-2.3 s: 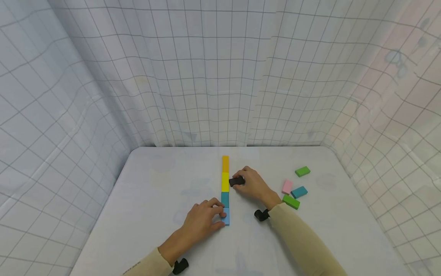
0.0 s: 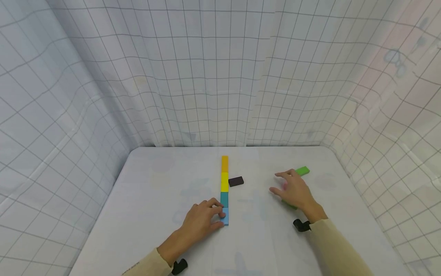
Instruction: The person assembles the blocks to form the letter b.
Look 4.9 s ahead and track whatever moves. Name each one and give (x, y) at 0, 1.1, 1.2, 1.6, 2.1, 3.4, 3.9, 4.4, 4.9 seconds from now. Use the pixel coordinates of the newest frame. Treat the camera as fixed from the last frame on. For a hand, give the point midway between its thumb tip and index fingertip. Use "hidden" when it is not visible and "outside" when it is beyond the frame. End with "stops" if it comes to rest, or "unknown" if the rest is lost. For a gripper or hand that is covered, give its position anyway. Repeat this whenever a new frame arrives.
pink block: hidden (284, 184) (283, 184) (282, 183) (281, 184) (274, 181) (269, 180) (264, 180) (259, 180)
right hand: (266, 182) (274, 184) (273, 183) (272, 182) (272, 182) (265, 180) (259, 180) (254, 180) (249, 178)

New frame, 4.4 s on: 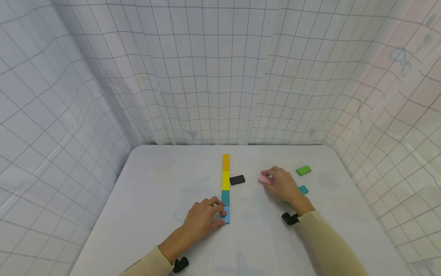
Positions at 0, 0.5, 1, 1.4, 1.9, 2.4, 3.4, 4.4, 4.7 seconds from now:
pink block: (265, 179) (260, 179) (256, 179) (254, 179) stops
right hand: (256, 178) (251, 177) (247, 178) (245, 178) (245, 179) (244, 179) (243, 179) (258, 182) (268, 187)

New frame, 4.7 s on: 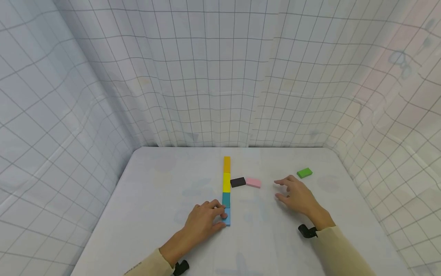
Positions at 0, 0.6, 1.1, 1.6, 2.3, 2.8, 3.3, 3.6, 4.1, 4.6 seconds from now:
green block: hidden (292, 201) (291, 202) (288, 203) (285, 203) (284, 204) (281, 200) (277, 200) (271, 198) (266, 196)
right hand: (268, 189) (278, 200) (278, 203) (278, 205) (275, 204) (274, 203) (271, 201) (267, 200) (261, 197) (256, 196)

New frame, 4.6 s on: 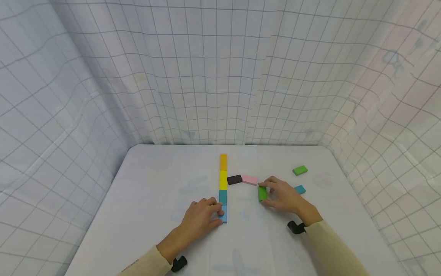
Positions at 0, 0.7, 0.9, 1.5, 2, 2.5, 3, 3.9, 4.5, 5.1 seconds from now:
right hand: (253, 194) (251, 194) (251, 193) (252, 193) (252, 192) (252, 193) (253, 193) (252, 192) (261, 191) (279, 189)

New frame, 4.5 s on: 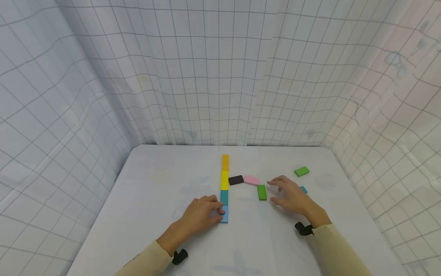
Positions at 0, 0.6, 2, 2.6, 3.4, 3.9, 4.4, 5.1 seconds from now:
teal block: (303, 189) (303, 189) (298, 192) (294, 193) (289, 193) (282, 193) (272, 195) (256, 202)
right hand: (262, 191) (281, 190) (286, 194) (284, 195) (279, 194) (272, 196) (262, 197) (246, 205)

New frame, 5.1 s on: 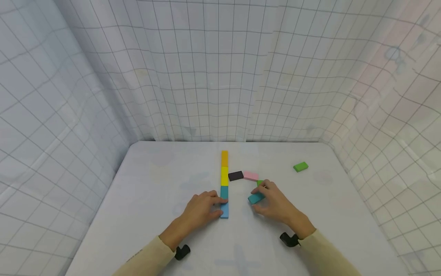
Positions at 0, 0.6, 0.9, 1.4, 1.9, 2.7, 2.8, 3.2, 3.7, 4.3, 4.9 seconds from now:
teal block: (256, 198) (243, 204) (240, 206) (238, 209) stops
right hand: (246, 201) (233, 207) (229, 209) (228, 211) (228, 212) (229, 212) (229, 212) (232, 209) (238, 203) (257, 187) (278, 175)

